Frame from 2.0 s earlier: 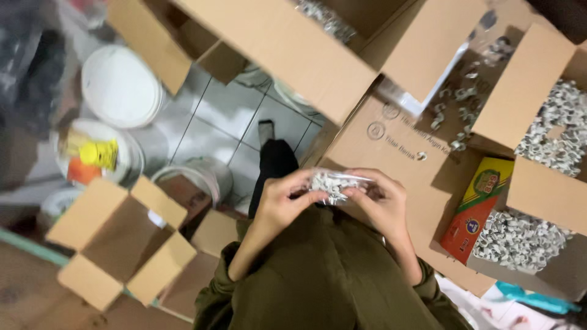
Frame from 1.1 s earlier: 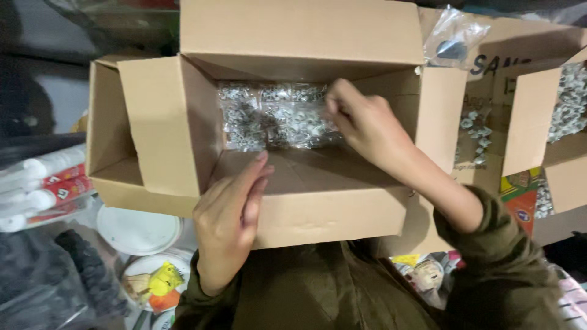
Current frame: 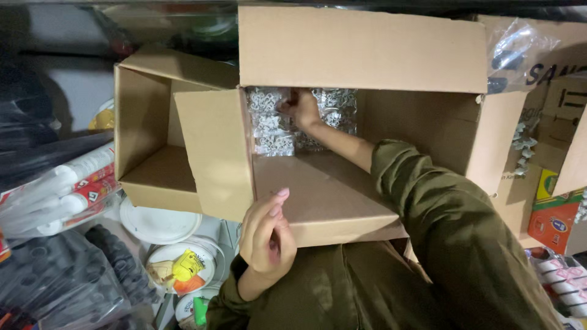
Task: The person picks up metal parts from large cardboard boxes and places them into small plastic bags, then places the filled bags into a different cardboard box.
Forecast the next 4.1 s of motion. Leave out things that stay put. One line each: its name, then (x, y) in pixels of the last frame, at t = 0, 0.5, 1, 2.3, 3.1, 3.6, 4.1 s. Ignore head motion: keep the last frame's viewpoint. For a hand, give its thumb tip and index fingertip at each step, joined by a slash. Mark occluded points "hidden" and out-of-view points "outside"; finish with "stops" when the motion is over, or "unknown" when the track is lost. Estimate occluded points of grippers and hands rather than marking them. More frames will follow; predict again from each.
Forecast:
left hand: (276, 207)/(275, 204) (276, 205)/(273, 198) (401, 280)/(415, 278) (484, 259)/(492, 240) (530, 206)/(557, 187) (524, 123)/(558, 98) (563, 163)/(560, 158)
right hand: (281, 103)/(281, 97) (279, 119)/(281, 93) (514, 250)/(509, 238) (509, 202)/(529, 184) (533, 184)/(549, 164) (541, 197)/(546, 181) (542, 199)/(545, 192)

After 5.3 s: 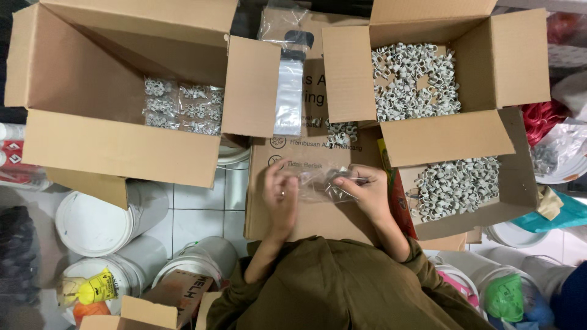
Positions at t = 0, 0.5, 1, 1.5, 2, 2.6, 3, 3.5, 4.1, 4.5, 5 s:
small clear plastic bag: (319, 184) (321, 186) (322, 180) (322, 188) (326, 208) (306, 220) (311, 217) (318, 199) (312, 193) (301, 193) (305, 196)
left hand: (301, 178)/(287, 156) (340, 196)/(324, 155) (333, 187)/(318, 154) (336, 196)/(328, 162) (330, 211)/(326, 198) (334, 190)/(330, 196) (318, 185)/(317, 197) (330, 233)/(334, 175) (326, 216)/(328, 176) (317, 206)/(304, 166) (323, 212)/(308, 174)
right hand: (336, 180)/(348, 188) (335, 181)/(346, 170) (322, 200)/(331, 180) (327, 201)/(325, 179) (337, 207)/(341, 200) (332, 243)/(326, 227) (323, 240)/(321, 222) (323, 220)/(318, 207) (331, 208)/(333, 201) (338, 161)/(342, 142) (336, 156)/(339, 145)

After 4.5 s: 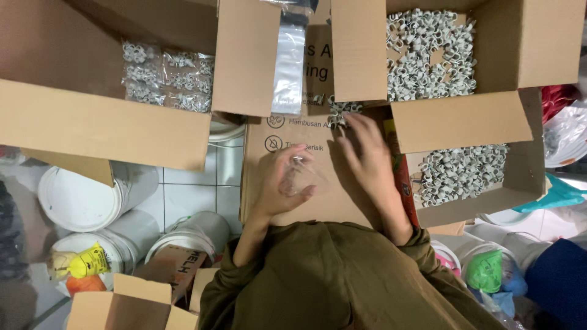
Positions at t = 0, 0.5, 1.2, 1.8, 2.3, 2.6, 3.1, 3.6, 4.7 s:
pinch of white cable clips: hidden (339, 128) (345, 127) (338, 141) (330, 147) (325, 150) (345, 180) hidden hidden
pinch of white cable clips: hidden hidden hidden hidden hidden hidden hidden (333, 125) (343, 158)
left hand: (319, 190)/(305, 146) (324, 196)/(310, 154) (328, 192)/(312, 151) (318, 190)/(300, 152) (312, 193)/(285, 149) (315, 186)/(289, 148) (323, 188)/(301, 146) (319, 190)/(298, 151) (321, 192)/(301, 152)
right hand: (342, 140)/(347, 119) (339, 134)/(343, 123) (349, 133)/(348, 121) (339, 148)/(339, 136) (304, 167)/(301, 155) (330, 153)/(329, 145) (345, 184)/(348, 173) (346, 143)/(346, 131) (349, 159)/(343, 156)

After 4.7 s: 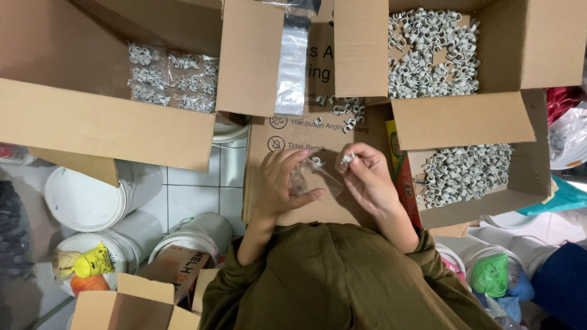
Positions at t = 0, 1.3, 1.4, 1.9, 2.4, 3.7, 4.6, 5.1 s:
small clear plastic bag: (313, 179) (288, 171) (293, 168) (307, 169) (301, 172) stops
pinch of white cable clips: (347, 159) (312, 196) (340, 191) (318, 181) hidden hidden hidden hidden
pinch of white cable clips: hidden hidden hidden hidden (340, 127) (337, 178) hidden hidden
left hand: (324, 193)/(305, 153) (310, 177)/(280, 139) (311, 175)/(281, 139) (324, 185)/(301, 142) (319, 185)/(295, 148) (320, 190)/(298, 149) stops
right hand: (352, 160)/(346, 157) (321, 200)/(317, 191) (341, 192)/(340, 186) (326, 181)/(326, 170) (345, 145)/(344, 127) (336, 186)/(339, 177) (336, 138)/(351, 111) (344, 138)/(352, 117)

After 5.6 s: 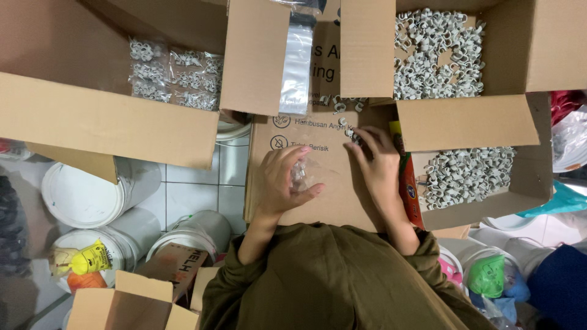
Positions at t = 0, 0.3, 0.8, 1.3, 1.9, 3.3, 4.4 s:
pinch of white cable clips: (355, 137) (363, 152) (354, 156) (319, 181) hidden hidden hidden
pinch of white cable clips: (345, 126) (345, 126) (345, 126) (345, 126) (342, 132) (356, 157) hidden
right hand: (349, 144)/(357, 129) (355, 153)/(360, 142) (355, 159)/(361, 154) (339, 188)/(342, 182) (345, 139)/(349, 128) (353, 160)/(365, 144) (337, 126)/(339, 110)

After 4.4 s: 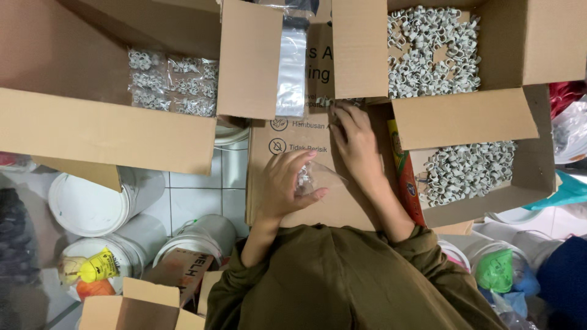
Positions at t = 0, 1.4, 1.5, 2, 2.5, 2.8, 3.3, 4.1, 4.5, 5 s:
small clear plastic bag: (314, 179) (311, 174) (314, 174) (310, 173) (313, 170) (309, 171) (300, 164) (313, 169) (308, 170) (314, 169)
pinch of white cable clips: (336, 106) (349, 146) (348, 149) (322, 187) hidden hidden hidden hidden hidden hidden
pinch of white cable clips: hidden (323, 101) (323, 101) (323, 101) (323, 101) (326, 111) (331, 128) hidden hidden hidden
white cable clip: hidden hidden hidden hidden hidden hidden hidden (354, 103) (353, 122) (351, 150)
left hand: (329, 189)/(312, 153) (330, 187)/(312, 150) (328, 187)/(311, 150) (329, 187)/(309, 147) (328, 181)/(307, 144) (327, 177)/(306, 141) (322, 173)/(299, 138) (327, 178)/(304, 140) (327, 181)/(305, 144) (331, 185)/(307, 145)
right hand: (333, 126)/(334, 110) (346, 149)/(345, 141) (348, 156)/(348, 143) (326, 186)/(326, 174) (341, 131)/(339, 115) (321, 116)/(320, 94) (334, 130)/(334, 120) (330, 174)/(333, 151) (349, 127)/(355, 106) (350, 156)/(357, 144)

